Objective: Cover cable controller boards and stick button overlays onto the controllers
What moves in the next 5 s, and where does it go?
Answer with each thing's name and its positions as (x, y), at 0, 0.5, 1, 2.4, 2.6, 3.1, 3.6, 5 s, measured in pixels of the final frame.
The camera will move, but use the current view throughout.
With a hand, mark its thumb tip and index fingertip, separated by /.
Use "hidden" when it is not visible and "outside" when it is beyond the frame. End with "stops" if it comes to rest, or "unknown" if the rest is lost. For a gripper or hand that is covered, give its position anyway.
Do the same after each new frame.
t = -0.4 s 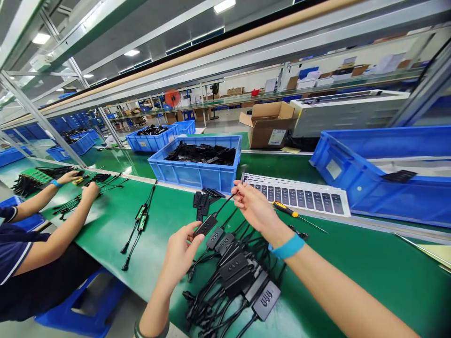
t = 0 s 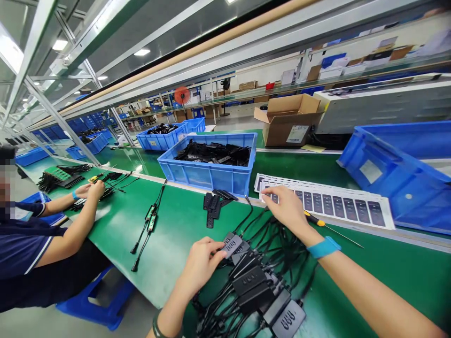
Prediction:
cable controller with green board: (151, 223) (152, 221) (156, 220) (211, 250) (216, 254) (220, 254) (225, 249) (228, 246)
black controller cover: hidden (209, 213) (207, 211) (219, 253) (221, 254) (222, 254) (225, 248) (228, 245)
left hand: (224, 252)/(228, 246) (159, 224)/(154, 222) (162, 219)/(159, 224) (231, 283)/(227, 248) (237, 287)/(230, 248) (231, 269)/(232, 247) (227, 262)/(233, 255) (159, 217)/(157, 216)
right hand: (261, 197)/(258, 196) (212, 218)/(213, 210) (215, 214)/(211, 213) (225, 241)/(219, 239) (229, 242)/(220, 241) (229, 240)/(230, 232) (225, 234)/(220, 240) (235, 196)/(236, 200)

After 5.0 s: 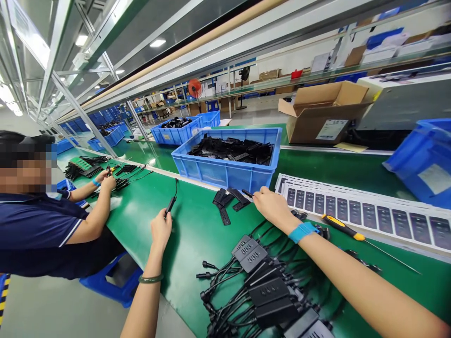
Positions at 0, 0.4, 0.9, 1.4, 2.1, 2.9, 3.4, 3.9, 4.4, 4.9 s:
cable controller with green board: (168, 209) (184, 220) (211, 258) (226, 288) (242, 282) (265, 261) hidden hidden hidden hidden
black controller cover: (247, 194) (248, 216) (241, 250) (231, 265) (239, 255) (255, 251) hidden hidden hidden hidden
pile of black cable controllers: (271, 297) (271, 297) (271, 297) (271, 297) (271, 297) (272, 290) (232, 240) (231, 235) stops
white sheet of button overlays: (361, 213) (361, 213) (361, 213) (361, 213) (361, 213) (361, 213) (361, 213) (361, 213) (361, 201) (383, 185)
left hand: (172, 212)/(170, 210) (187, 222)/(190, 220) (229, 274)/(224, 245) (249, 299)/(244, 261) (230, 266)/(237, 248) (276, 304)/(265, 248) (229, 229)/(228, 210) (216, 230)/(209, 209) (234, 259)/(234, 239) (243, 263)/(255, 251)
right hand: (254, 197)/(254, 200) (254, 206)/(246, 205) (247, 237)/(246, 233) (235, 251)/(237, 247) (269, 236)/(252, 232) (279, 316)/(284, 273) (233, 241)/(234, 216) (285, 202)/(282, 196) (336, 196)/(340, 188) (362, 182)/(354, 187)

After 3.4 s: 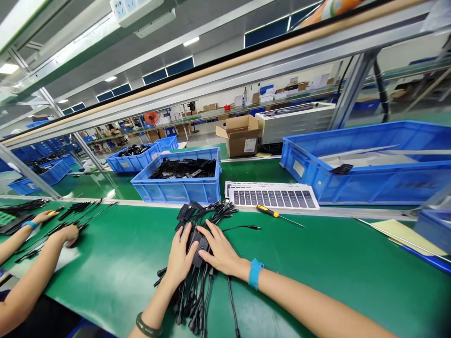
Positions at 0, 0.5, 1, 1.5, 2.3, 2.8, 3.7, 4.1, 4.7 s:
white sheet of button overlays: (272, 198) (272, 198) (271, 193) (271, 180) (333, 334) (332, 334) (326, 327) (325, 322) (328, 322)
left hand: (194, 241)/(191, 224) (181, 245)/(173, 227) (196, 265)/(194, 246) (202, 264)/(208, 248) (252, 330)/outside (248, 319)/(253, 329) (264, 319)/(267, 329) (273, 323)/(267, 324) (282, 322)/(269, 317)
right hand: (199, 251)/(197, 228) (231, 205)/(229, 201) (261, 192)/(262, 186) (265, 180)/(263, 184) outside (304, 334)/outside (309, 335)/outside (292, 321)/(298, 337) (305, 320)/(314, 337)

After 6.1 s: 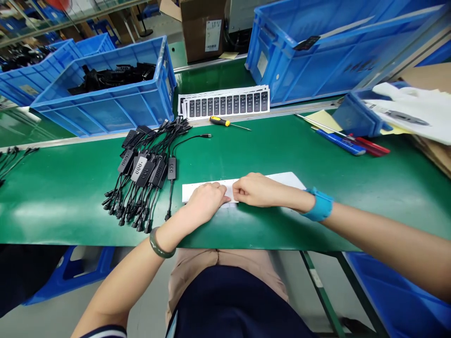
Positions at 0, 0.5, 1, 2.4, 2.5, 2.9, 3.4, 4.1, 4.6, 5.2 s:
white sheet of button overlays: (243, 190) (242, 189) (237, 187) (234, 182) (233, 182) (238, 179) (239, 180) (238, 181) (231, 179) (228, 180)
left hand: (229, 199)/(220, 197) (236, 197)/(230, 197) (247, 195)/(233, 188) (257, 184)/(249, 182) (256, 184)/(249, 182) (274, 186)/(261, 181) (256, 189)/(250, 183) (227, 181)/(223, 184) (208, 185)/(204, 189) (194, 188)/(196, 188)
right hand: (238, 194)/(241, 201) (241, 194)/(243, 202) (249, 191)/(252, 198) (277, 175)/(281, 183) (278, 180)/(281, 185) (276, 184)/(277, 187) (272, 176)/(279, 183) (270, 175)/(282, 181) (252, 178)/(263, 181) (243, 184)/(248, 184)

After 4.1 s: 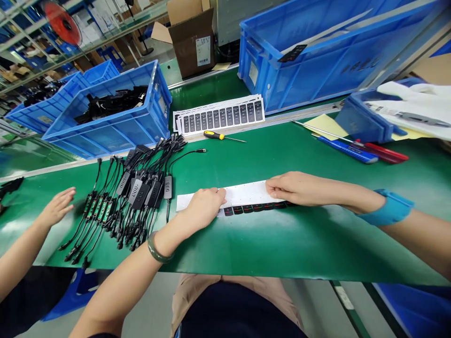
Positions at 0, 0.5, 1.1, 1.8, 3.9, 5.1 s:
black cable controller: (168, 187) (168, 187) (168, 187) (168, 187) (166, 185) (215, 185)
white sheet of button overlays: (236, 198) (229, 196) (226, 198) (234, 199) (229, 153) (229, 153)
black button overlay sticker: hidden hidden hidden hidden (312, 122) (220, 180)
left hand: (223, 199)/(221, 201) (204, 204)/(201, 208) (190, 208)/(193, 207) (225, 201)/(217, 201) (183, 191)/(178, 178) (224, 197)/(219, 174)
right hand: (268, 192)/(282, 198) (249, 196)/(261, 199) (239, 203)/(245, 203) (247, 194)/(256, 199) (324, 109)/(328, 119) (217, 172)/(222, 172)

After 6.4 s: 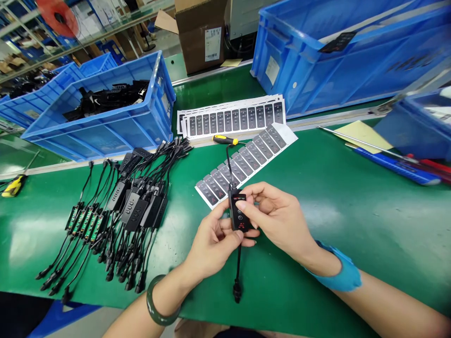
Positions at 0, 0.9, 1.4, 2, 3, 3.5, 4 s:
black cable controller: (238, 211) (233, 203) (240, 210) (234, 206) (289, 217) (312, 130) (295, 130)
white sheet of button overlays: (246, 163) (246, 163) (246, 163) (246, 163) (248, 189) stops
black button overlay sticker: (240, 212) (234, 203) (241, 211) (234, 206) (289, 216) (312, 128) (295, 129)
left hand: (255, 232)/(244, 199) (246, 223)/(238, 198) (257, 226)/(252, 222) (236, 208)/(243, 208) (218, 225)/(223, 201) (216, 225)/(222, 202) (263, 243)/(263, 197)
right hand: (236, 202)/(239, 199) (238, 198)/(245, 179) (228, 199)/(231, 196) (230, 199)/(220, 178) (271, 220)/(274, 222) (293, 120)/(288, 124) (272, 127)/(264, 126)

